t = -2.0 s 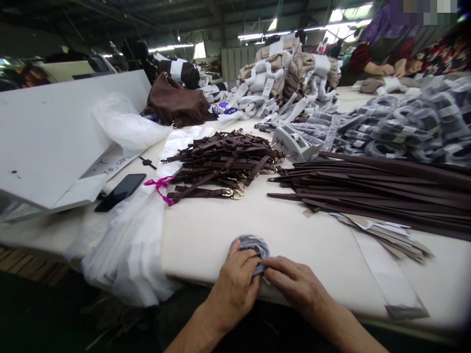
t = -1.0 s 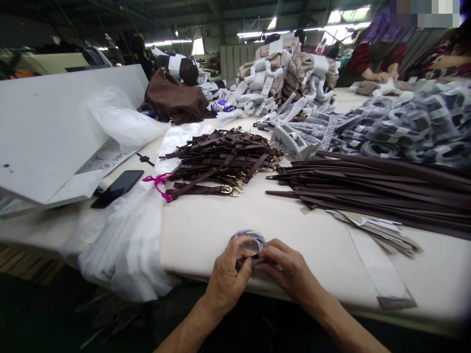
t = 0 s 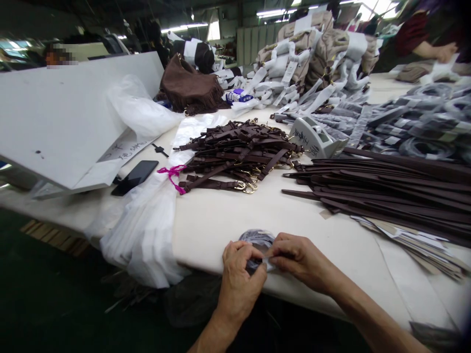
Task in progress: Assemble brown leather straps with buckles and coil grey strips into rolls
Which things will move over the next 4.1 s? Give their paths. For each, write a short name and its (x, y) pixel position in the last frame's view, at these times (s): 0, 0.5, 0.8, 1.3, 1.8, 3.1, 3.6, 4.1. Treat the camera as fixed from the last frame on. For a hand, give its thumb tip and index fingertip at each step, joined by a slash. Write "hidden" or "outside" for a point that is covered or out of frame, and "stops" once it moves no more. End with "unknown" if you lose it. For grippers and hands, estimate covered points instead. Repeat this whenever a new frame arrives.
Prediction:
left hand: (260, 265)/(263, 260) (260, 263)/(264, 261) (260, 264)/(266, 264) (263, 271)/(268, 270) (262, 268)/(270, 267) unknown
right hand: (270, 259)/(267, 264) (274, 260)/(269, 264) (274, 261)/(267, 263) (277, 261)/(267, 264) (273, 264)/(268, 265) (344, 121)/(345, 124) (353, 123)/(352, 128) (323, 169)/(326, 182)

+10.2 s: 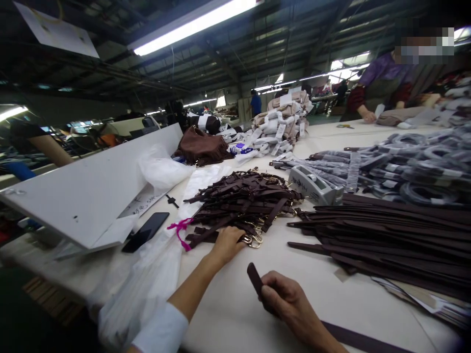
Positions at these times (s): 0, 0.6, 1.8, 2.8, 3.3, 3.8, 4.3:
long brown leather strap: (353, 338) outside outside outside hidden outside hidden
short brown strap with gold buckle: hidden hidden (243, 296) outside (257, 325) (292, 338) outside
short brown strap with gold buckle and clasp: (217, 237) (208, 264) (218, 263) stops
left hand: (246, 244)/(246, 237) (253, 232)/(255, 220) (266, 293)/(260, 263) (245, 317)/(250, 286) outside/(267, 326) outside (323, 350)/outside
right hand: (262, 289)/(263, 298) (273, 259)/(267, 265) (290, 296)/(291, 309) (304, 312)/(300, 319) (272, 327)/(274, 330) (306, 302)/(272, 280) (411, 295)/(322, 275)

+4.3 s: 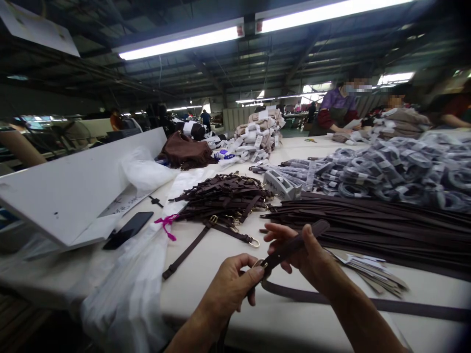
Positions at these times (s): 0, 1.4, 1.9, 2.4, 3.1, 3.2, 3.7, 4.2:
long brown leather strap: (383, 306) (345, 290) (348, 286) (342, 304) (354, 316) (353, 316) (351, 313) (352, 313)
short brown strap with gold buckle: (234, 309) hidden (241, 247) (250, 240) (247, 242) (248, 241) (247, 241) (240, 242)
left hand: (266, 266)/(263, 276) (269, 289)/(264, 298) (257, 275)/(253, 275) (265, 273)/(269, 276) (262, 269)/(265, 276) (262, 271)/(265, 278) (258, 274)/(264, 278) (260, 280)/(266, 278)
right hand: (303, 225)/(269, 228) (266, 280)/(264, 291) (281, 254)/(276, 256) (263, 253)/(261, 254) (264, 292)/(276, 299) (263, 288)/(274, 295) (261, 271)/(264, 281) (256, 253)/(255, 251)

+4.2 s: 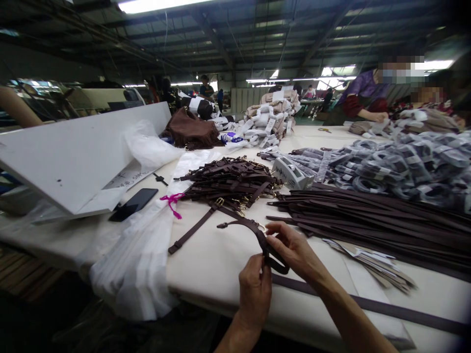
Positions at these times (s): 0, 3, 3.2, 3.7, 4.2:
long brown leather strap: (372, 306) (263, 238) (255, 257) (267, 271) (253, 265)
short brown strap with gold buckle: (250, 226) (249, 214) (230, 225) (232, 264) (211, 256)
long translucent plastic sleeve: hidden hidden (183, 258) outside (187, 329)
right hand: (268, 238)/(265, 236) (247, 243)/(255, 249) (233, 263)/(238, 269) (252, 293)/(261, 296) (244, 285)/(248, 286)

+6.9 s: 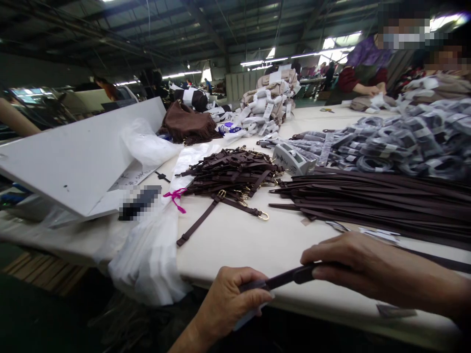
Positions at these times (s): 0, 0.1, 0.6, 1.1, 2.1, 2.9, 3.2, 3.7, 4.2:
long brown leather strap: (427, 259) (422, 255) (415, 250) (427, 253) (446, 274) (462, 317) (448, 315) (466, 323) (456, 319)
short brown strap with gold buckle: (278, 280) (275, 279) (271, 275) (267, 277) (267, 293) (254, 321) (243, 327) (260, 337) (262, 334)
long translucent plastic sleeve: (248, 312) (249, 312) (247, 301) (249, 285) (260, 303) (245, 327) (239, 331) (259, 336) (259, 338)
left hand: (272, 297)/(273, 294) (273, 295)/(272, 285) (254, 277)/(253, 282) (254, 276)/(253, 285) (256, 297)/(262, 298) (262, 329)/(254, 293) (254, 331)/(261, 342) (268, 339)/(270, 319) (278, 349)/(279, 332)
right hand: (314, 273)/(315, 280) (305, 273)/(308, 283) (298, 271)/(302, 281) (289, 274)/(295, 284) (291, 291)/(298, 303) (292, 313)/(289, 323) (296, 312)/(282, 321) (300, 332)/(282, 339) (287, 323)/(290, 324)

